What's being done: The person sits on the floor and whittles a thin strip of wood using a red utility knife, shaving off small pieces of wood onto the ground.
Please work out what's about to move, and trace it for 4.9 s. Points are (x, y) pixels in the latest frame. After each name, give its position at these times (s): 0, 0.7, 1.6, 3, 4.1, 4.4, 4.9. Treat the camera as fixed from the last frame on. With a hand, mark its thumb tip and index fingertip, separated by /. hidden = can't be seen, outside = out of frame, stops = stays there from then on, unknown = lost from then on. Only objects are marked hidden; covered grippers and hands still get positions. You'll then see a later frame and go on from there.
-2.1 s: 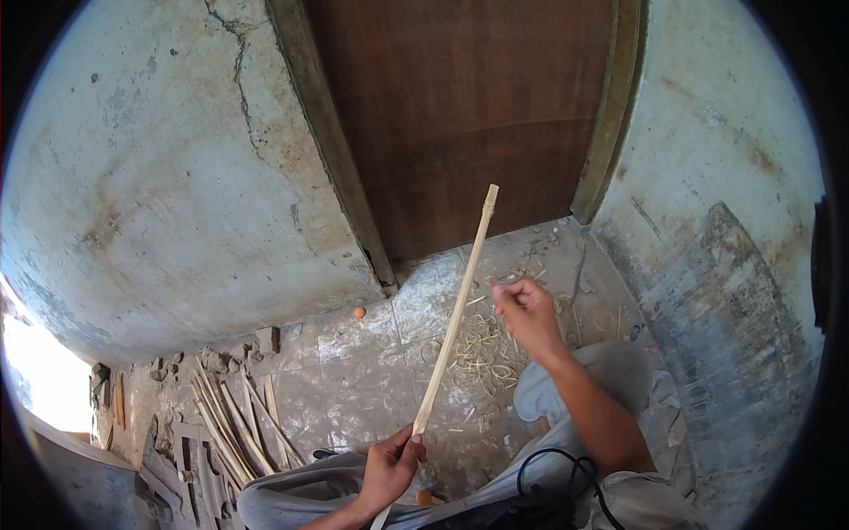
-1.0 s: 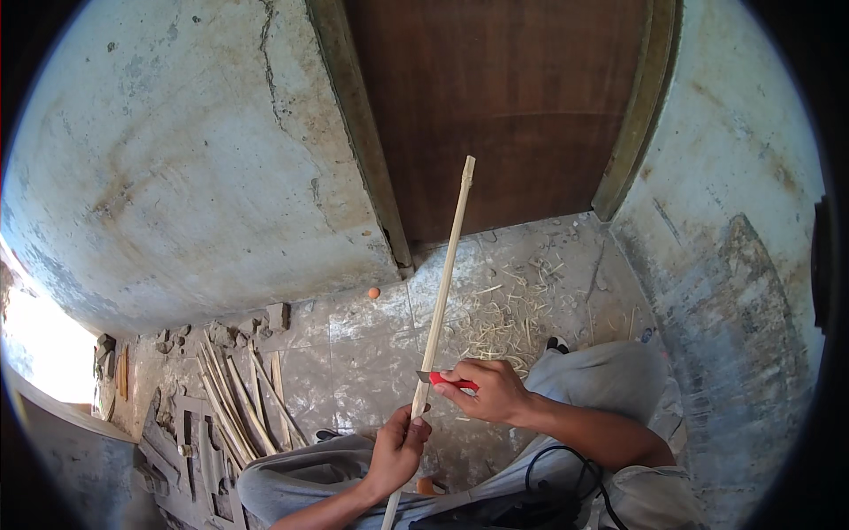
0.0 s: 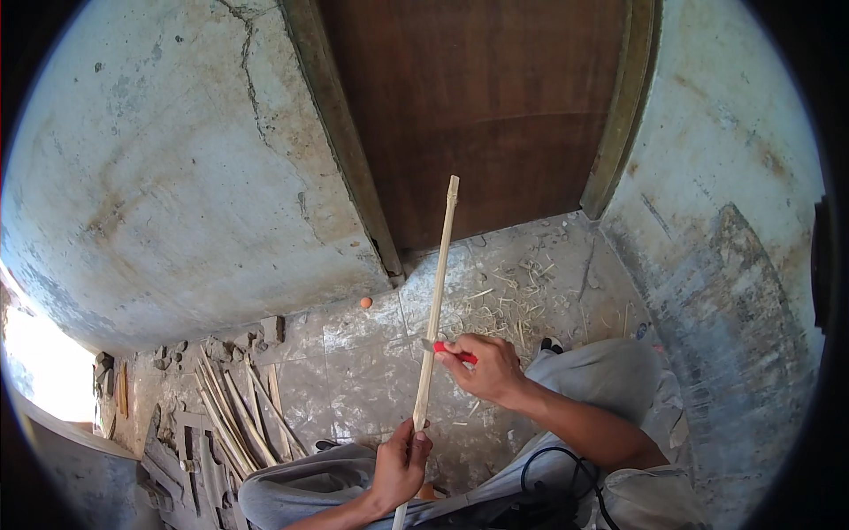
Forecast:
long thin wood strip: (432, 329) (434, 327) (441, 336) (481, 345) (497, 345) (496, 339) (504, 341)
red utility knife: (463, 355) (465, 345) (477, 324) (530, 270) (556, 267) (555, 267) (572, 247)
left hand: (424, 433)/(426, 428) (423, 435)/(426, 428) (426, 443)/(429, 436) (436, 465)/(442, 468) (430, 458)/(443, 460) stops
right hand: (440, 359)/(453, 353) (444, 345)/(457, 344) (456, 322)/(470, 322) (516, 263)/(524, 267) (549, 240)/(549, 253) (551, 236)/(551, 250) (557, 237)/(564, 227)

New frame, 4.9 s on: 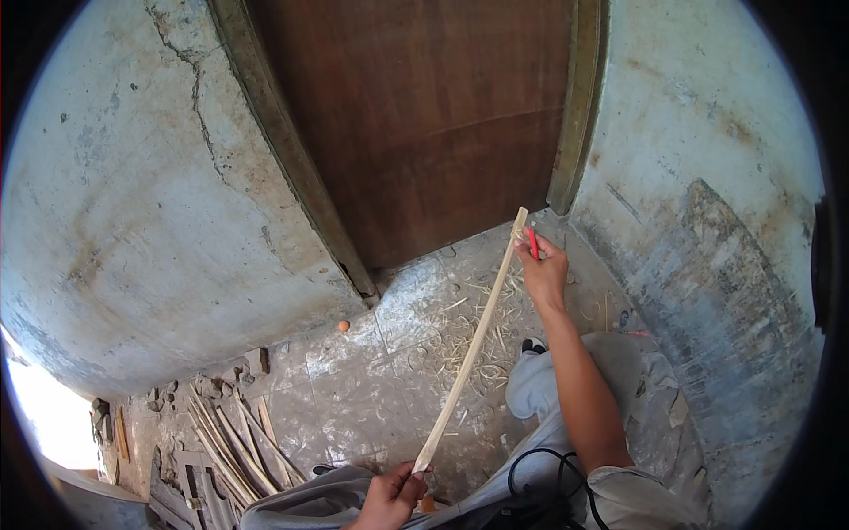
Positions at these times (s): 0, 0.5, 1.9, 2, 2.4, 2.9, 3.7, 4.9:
long thin wood strip: (474, 351) (478, 352) (465, 346) (468, 348) (464, 346) (469, 348) (477, 352) (451, 347)
red utility knife: (535, 249) (542, 250) (535, 261) (533, 266) (531, 253) (533, 252) (532, 270) (521, 273)
left hand: (416, 473)/(426, 469) (414, 474)/(418, 465) (403, 473)/(400, 452) (407, 474)/(409, 456) (407, 469)/(403, 447) (413, 469)/(406, 448) (416, 482)/(408, 451) (408, 468)/(399, 444)
right hand: (518, 241)/(525, 230) (527, 241)/(529, 244) (521, 245)/(519, 249) (518, 247)/(513, 249) (521, 245)/(523, 241) (519, 245)/(519, 247) (522, 252)/(525, 251) (502, 260)/(502, 256)

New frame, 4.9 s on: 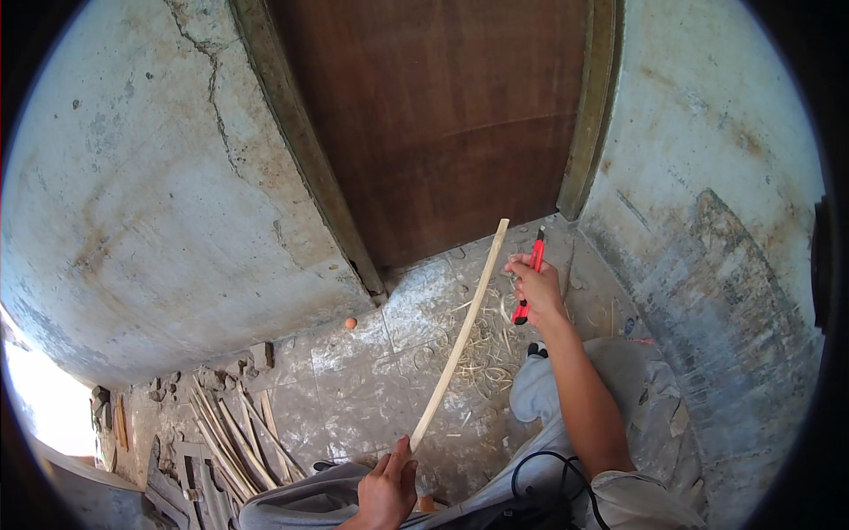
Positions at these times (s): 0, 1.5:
red utility knife: (531, 276) (512, 288)
right hand: (512, 262)/(512, 259) (496, 272)/(493, 272)

